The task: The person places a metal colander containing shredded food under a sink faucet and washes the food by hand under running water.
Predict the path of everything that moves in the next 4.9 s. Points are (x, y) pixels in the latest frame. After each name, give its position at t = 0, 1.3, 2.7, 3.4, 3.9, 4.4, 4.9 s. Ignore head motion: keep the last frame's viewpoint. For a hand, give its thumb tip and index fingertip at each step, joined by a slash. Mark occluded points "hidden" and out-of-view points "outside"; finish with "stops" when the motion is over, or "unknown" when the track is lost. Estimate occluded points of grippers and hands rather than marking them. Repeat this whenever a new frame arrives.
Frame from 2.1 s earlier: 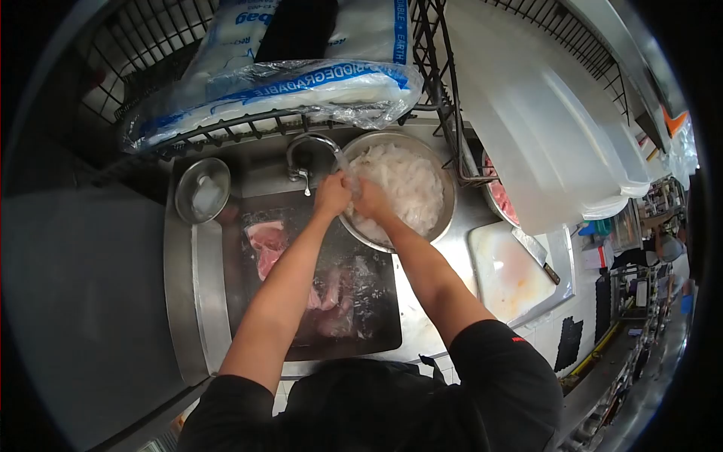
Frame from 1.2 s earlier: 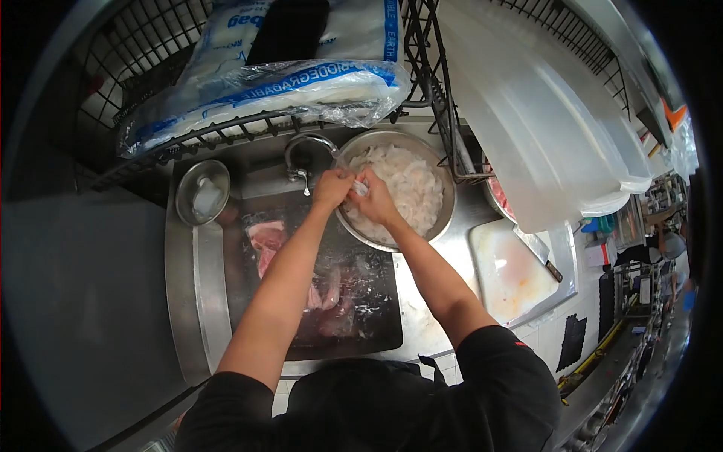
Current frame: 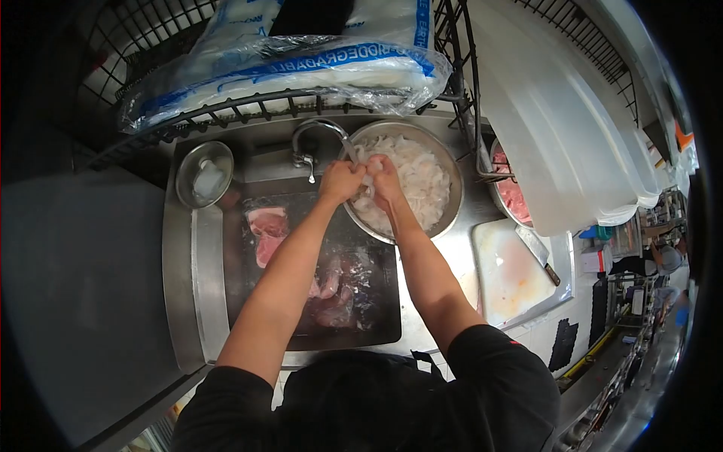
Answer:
left hand: (364, 165)/(352, 170) (356, 165)/(354, 162) (354, 166)/(352, 168) (358, 165)/(355, 171) (358, 165)/(353, 165) (353, 171)/(352, 165) (351, 176)/(351, 165)
right hand: (366, 162)/(368, 156) (366, 158)/(362, 157) (359, 173)/(362, 165) (363, 171)/(363, 168) (360, 170)/(360, 165) (364, 161)/(366, 157) (355, 162)/(355, 168)

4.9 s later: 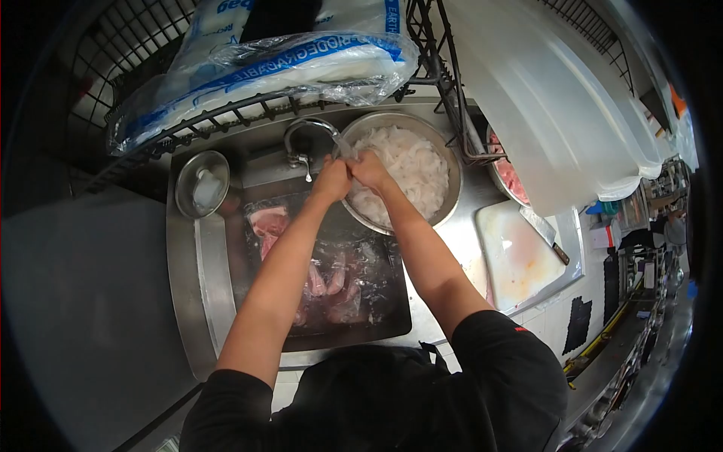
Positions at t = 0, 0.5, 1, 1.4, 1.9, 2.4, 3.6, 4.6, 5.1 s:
left hand: (346, 171)/(345, 160) (351, 174)/(349, 164) (357, 169)/(349, 164) (356, 169)/(347, 165) (348, 170)/(342, 169) (345, 176)/(348, 160) (348, 173)/(327, 162) (347, 172)/(349, 155) (348, 162)/(348, 152)
right hand: (349, 157)/(350, 162) (357, 165)/(351, 162) (357, 157)/(354, 158) (356, 167)/(354, 165) (356, 162)/(356, 159) (369, 190)/(356, 163) (373, 193)/(367, 183) (358, 166)/(356, 154) (355, 159)/(352, 157)

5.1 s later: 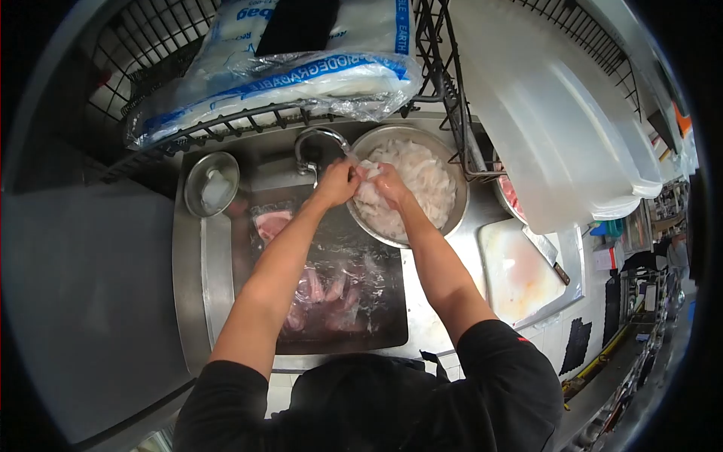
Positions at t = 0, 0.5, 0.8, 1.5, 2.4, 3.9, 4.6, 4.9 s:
shredded white food: (409, 186) (407, 185) (408, 184) (409, 185) (416, 187) (432, 184) (404, 192) (410, 190)
left hand: (356, 173)/(356, 163) (352, 164)/(353, 165) (352, 167)/(352, 166) (360, 166)/(352, 166) (340, 191)/(348, 193) (344, 290)/(346, 290) (338, 269)/(337, 270) (345, 284)/(343, 285)
right hand: (362, 170)/(360, 168) (363, 176)/(359, 168) (356, 173)/(358, 167) (367, 189)/(366, 169) (410, 195)/(405, 180) (424, 201)/(420, 181) (396, 201)/(394, 180) (400, 218)/(388, 204)

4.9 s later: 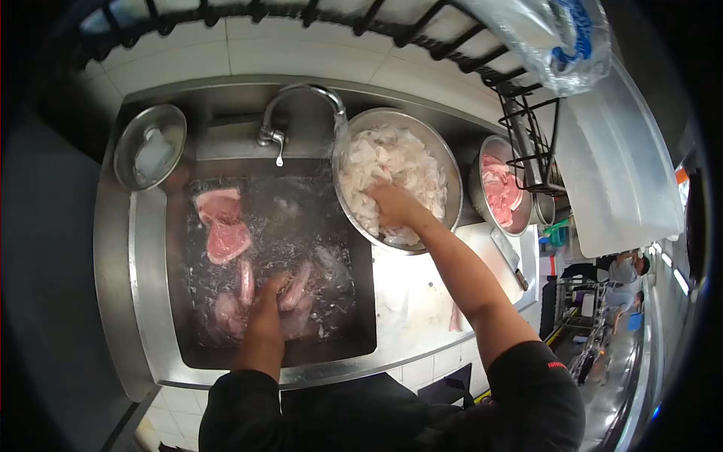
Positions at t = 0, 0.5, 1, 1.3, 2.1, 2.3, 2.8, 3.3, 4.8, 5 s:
shredded white food: (394, 181) (398, 180) (393, 182) (402, 185) (411, 193) (418, 194) (404, 193) (401, 189) (416, 189) (411, 186)
left hand: (292, 277)/(289, 278) (297, 214)/(293, 213) (347, 191)/(328, 168) (353, 185)/(329, 161) (387, 167)/(390, 167) (388, 157)/(386, 154) (393, 155)/(392, 164) (400, 158)/(392, 150) (389, 188)/(366, 181) (370, 217)/(365, 203)
right hand: (378, 211)/(365, 194) (381, 183)/(378, 179) (370, 184)/(368, 163) (383, 177)/(382, 166) (392, 172)/(386, 161) (394, 171)/(390, 155) (398, 192)/(413, 168) (399, 175)/(399, 169) (401, 224)/(400, 202) (387, 217)/(380, 206)

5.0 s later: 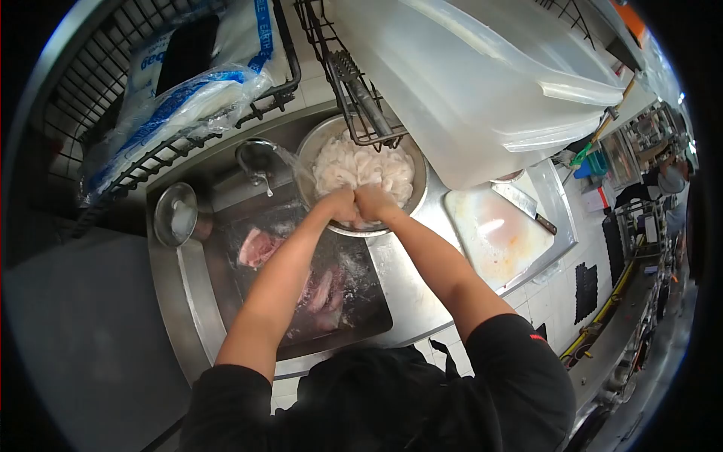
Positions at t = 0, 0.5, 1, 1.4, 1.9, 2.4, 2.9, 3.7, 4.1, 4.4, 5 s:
left hand: (349, 212)/(344, 201) (343, 221)/(348, 207) (331, 182)/(333, 171) (301, 150)/(304, 145) (288, 156)/(285, 151) (284, 158)/(284, 151) (287, 159)/(290, 157) (301, 153)/(303, 148) (277, 159)/(280, 157) (285, 155)/(283, 151) (296, 141)/(292, 154)
right hand: (362, 207)/(355, 199) (373, 180)/(366, 166) (347, 209)/(333, 200) (325, 177)/(319, 165) (289, 158)/(288, 150) (288, 156)/(289, 152) (297, 167)/(292, 161) (315, 158)/(315, 157) (287, 157)/(288, 153) (298, 149)/(297, 147) (306, 151)/(299, 144)

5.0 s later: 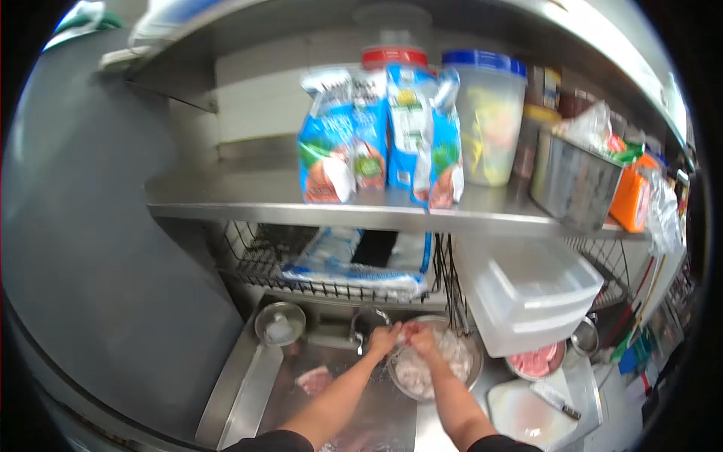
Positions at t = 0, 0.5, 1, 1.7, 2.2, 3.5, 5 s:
left hand: (401, 322)/(392, 329) (428, 340)/(429, 353) (434, 346)/(432, 345) (424, 347)/(409, 345) (437, 345)/(441, 356) (435, 333)/(427, 338) (396, 314)/(402, 320)
right hand: (403, 331)/(401, 324) (430, 352)/(432, 352) (437, 351)/(441, 346) (423, 369)/(425, 366) (431, 360)/(430, 361) (442, 345)/(447, 344) (444, 349)/(443, 352)

